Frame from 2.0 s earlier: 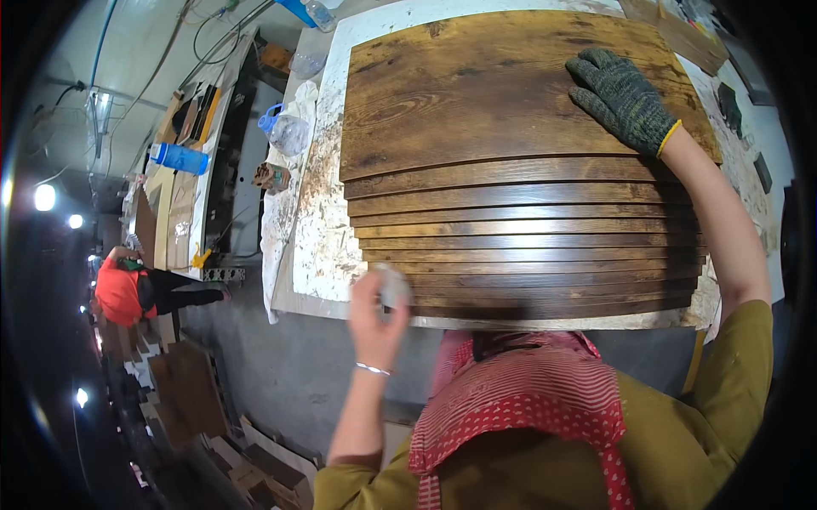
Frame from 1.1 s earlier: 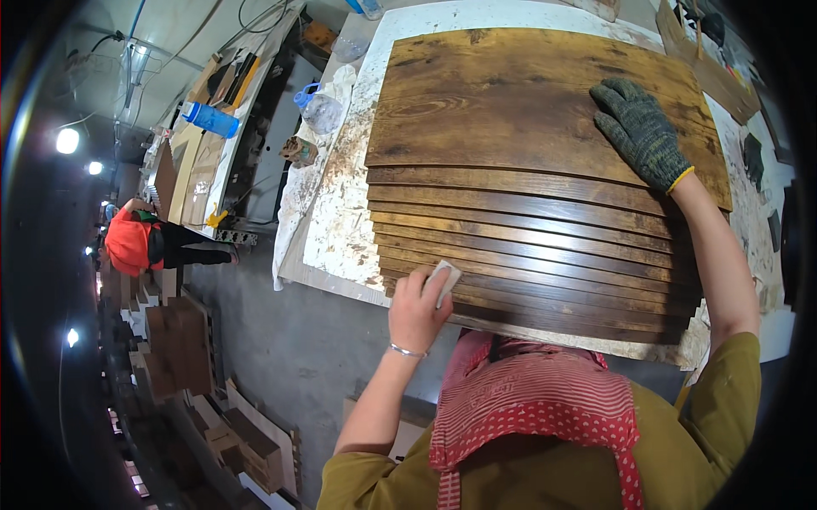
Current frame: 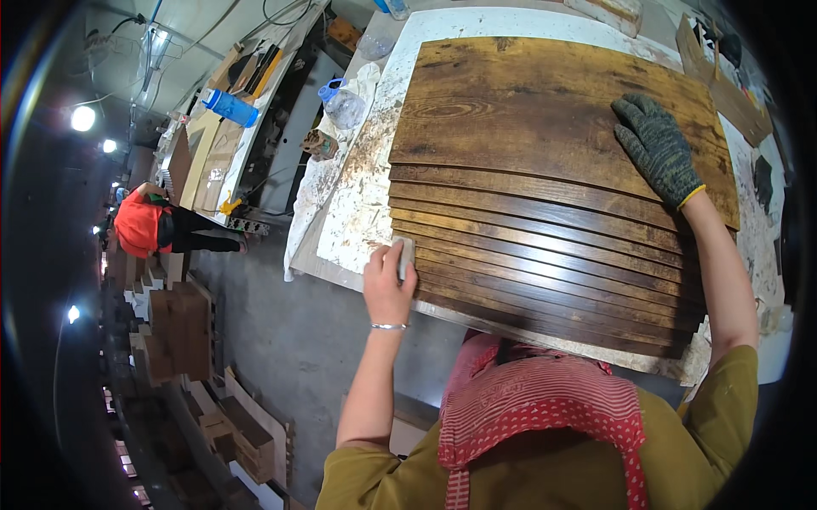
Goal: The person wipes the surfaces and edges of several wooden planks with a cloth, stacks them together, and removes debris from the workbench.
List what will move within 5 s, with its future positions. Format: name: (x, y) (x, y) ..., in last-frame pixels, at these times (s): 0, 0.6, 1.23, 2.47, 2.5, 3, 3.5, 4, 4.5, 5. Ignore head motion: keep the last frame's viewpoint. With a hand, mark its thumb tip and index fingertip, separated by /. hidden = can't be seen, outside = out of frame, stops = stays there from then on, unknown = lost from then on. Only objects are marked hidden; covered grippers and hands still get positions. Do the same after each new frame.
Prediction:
small white sanding block: (405, 258) (481, 287) (380, 253) (484, 308) (498, 322) (516, 323) (539, 301) (523, 302) (495, 290) (471, 273)
left hand: (408, 267)/(399, 243) (480, 296)/(481, 271) (388, 262)/(378, 242) (470, 323)/(470, 305) (494, 335)/(499, 318) (503, 333)/(508, 313) (528, 322)/(534, 302) (527, 317)/(529, 292) (497, 298)/(493, 277) (478, 281)/(468, 259)
right hand: (623, 130)/(623, 103) (623, 129)/(624, 104) (622, 129)/(623, 102) (682, 134)/(679, 112) (688, 134)/(686, 113) (688, 138)/(688, 116) stops

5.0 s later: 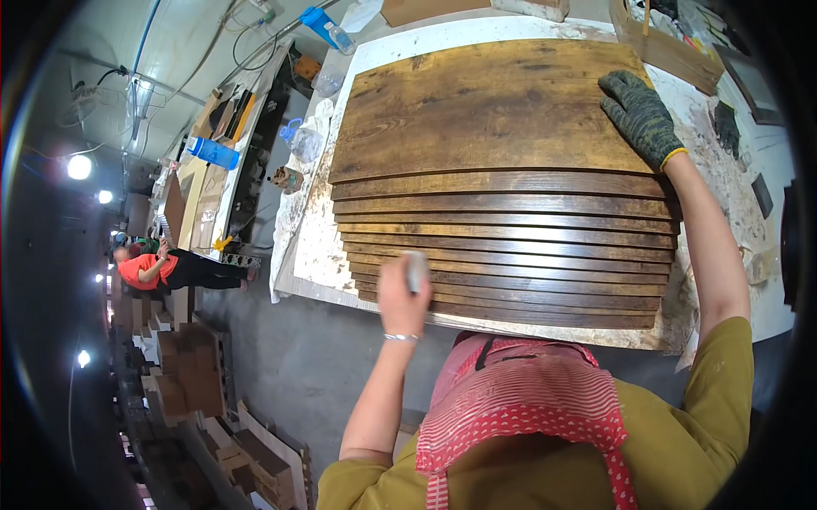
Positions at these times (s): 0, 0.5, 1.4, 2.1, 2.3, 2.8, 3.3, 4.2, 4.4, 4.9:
small white sanding block: (415, 272) (468, 272) (426, 244) (352, 231) (419, 242) (421, 234) (361, 238) (392, 242) (412, 239) (412, 243)
left hand: (423, 278)/(409, 259) (467, 289)/(463, 268) (428, 252)/(420, 232) (360, 239)/(349, 222) (420, 254)/(414, 233) (424, 244)/(416, 225) (367, 245)/(357, 225) (401, 251)/(388, 229) (418, 245)/(405, 225) (424, 250)/(409, 229)
right hand: (607, 103)/(607, 81) (602, 103)/(601, 82) (607, 105)/(605, 83) (611, 105)/(609, 85) (611, 106)/(610, 85) (609, 106)/(607, 84) (614, 108)/(612, 85) (616, 114)/(613, 92) (643, 125)/(636, 99) (629, 122)/(624, 96)

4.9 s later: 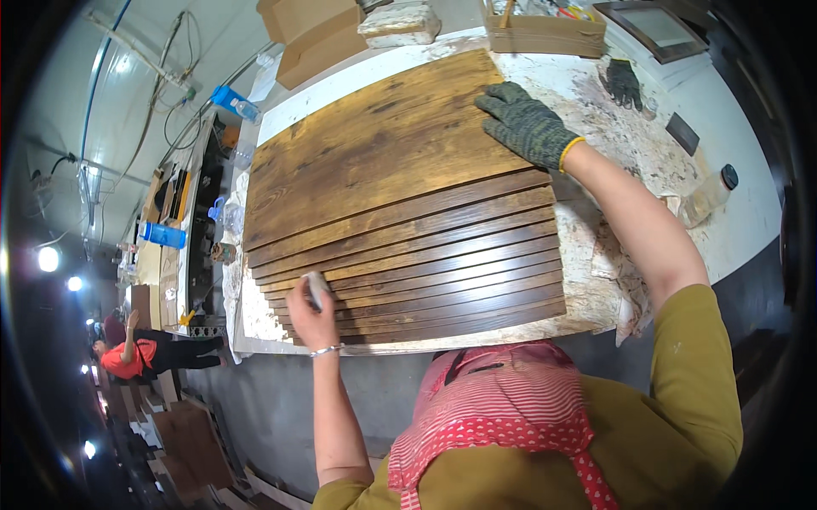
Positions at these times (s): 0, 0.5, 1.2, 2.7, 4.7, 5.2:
small white sanding block: (315, 289) (374, 268) (532, 241) hidden hidden hidden
stained white wiping cloth: (623, 261) (623, 261) (623, 261) (623, 261) (382, 211) (510, 258)
left hand: (327, 293)/(310, 278) (380, 273)/(365, 253) (518, 264)/(526, 250) (259, 189)/(251, 169) (278, 187)/(276, 168) (277, 187)/(274, 168)
right hand: (488, 123)/(481, 98) (482, 123)/(480, 98) (493, 126)/(486, 101) (574, 136)/(595, 116) (358, 292)/(345, 261) (475, 294)/(478, 270)

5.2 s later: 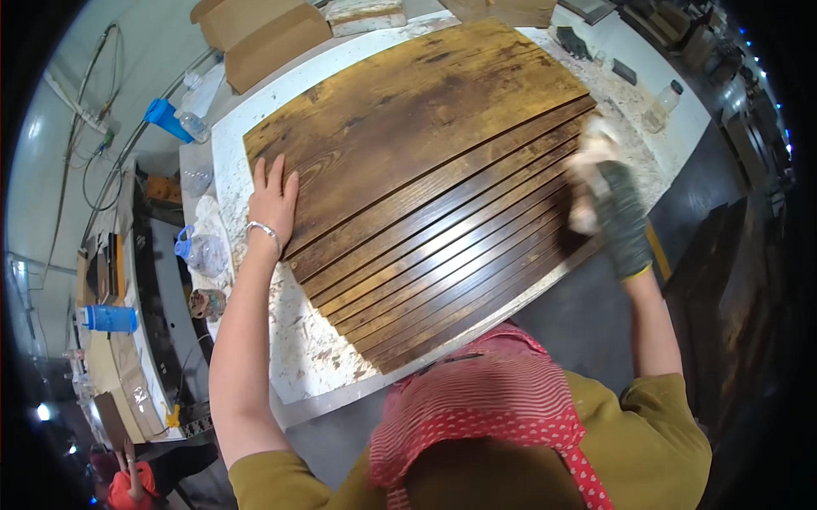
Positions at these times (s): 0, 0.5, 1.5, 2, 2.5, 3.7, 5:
stack of brown wooden planks: (421, 185) (421, 185) (421, 185) (438, 174) (462, 188) (453, 214) (473, 159)
stained white wiping cloth: (590, 168) (567, 138) (636, 135) stops
left hand: (288, 178)/(273, 159) (302, 175)/(286, 154) (260, 141)/(248, 129) (314, 98)/(293, 124) (367, 130)/(356, 156) (348, 175)/(352, 202) (408, 212)/(428, 228)
right hand: (579, 207)/(576, 184) (549, 165)/(545, 147) (601, 78)/(604, 73) (564, 82)/(550, 94) (617, 146)/(597, 151) (543, 296)/(543, 293) (517, 102)/(513, 104)

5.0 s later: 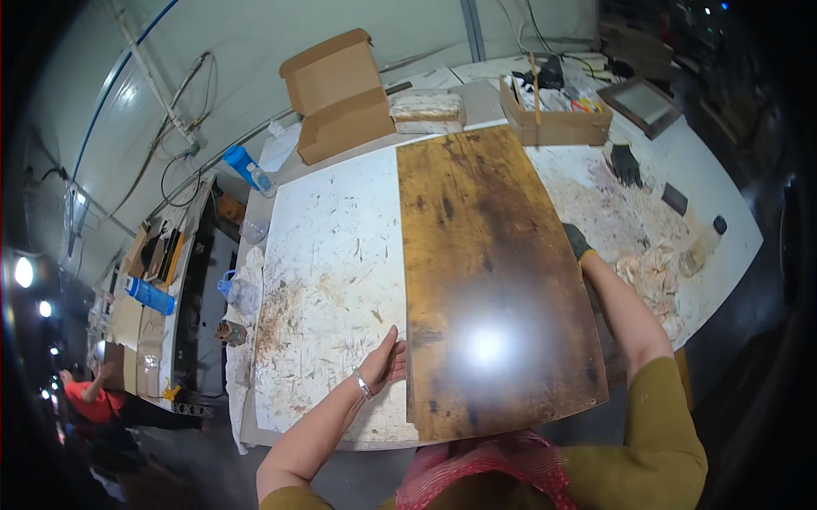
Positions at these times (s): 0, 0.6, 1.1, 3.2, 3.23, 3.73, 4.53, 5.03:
stack of brown wooden planks: (492, 283) (514, 272) (501, 295) (474, 306) (476, 307) (470, 308) (472, 301) (472, 298)
left hand: (397, 327)/(418, 341) (420, 324)/(435, 309) (403, 358)/(423, 344) (395, 389)/(404, 376) (394, 390)/(402, 377) (429, 435)/(422, 423) (441, 434)/(419, 416) (440, 428)/(421, 423)
right hand: (542, 237)/(540, 237) (565, 240)/(558, 239) (563, 258)/(555, 255) (578, 340)/(561, 330) (579, 342)/(564, 330) (557, 415)/(574, 372) (554, 414)/(576, 369) (556, 410)/(575, 376)

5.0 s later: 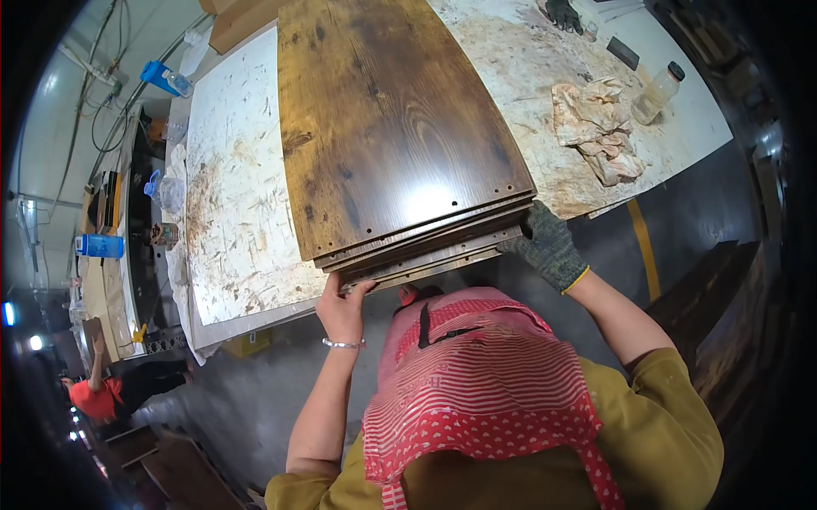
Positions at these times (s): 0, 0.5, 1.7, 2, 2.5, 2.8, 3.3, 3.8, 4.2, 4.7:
stack of brown wooden planks: (389, 134) (390, 132) (388, 122) (389, 121) (388, 122) (387, 116) (384, 112) stops
left hand: (370, 281)/(349, 277) (365, 277)/(350, 270) (352, 259)/(330, 231) (343, 250)/(331, 232) (352, 248)/(339, 234) (349, 247)/(328, 228) (338, 216)/(304, 192) (348, 228)/(314, 195) (343, 221)/(311, 193) (328, 205)/(310, 183)
right hand: (501, 250)/(519, 212) (502, 241)/(518, 223) (500, 215)/(513, 174) (499, 209)/(514, 179) (494, 218)/(514, 179) (489, 213)/(505, 175) (487, 176)/(499, 144) (483, 187)/(499, 142) (482, 181)/(496, 145) (482, 158)/(493, 133)

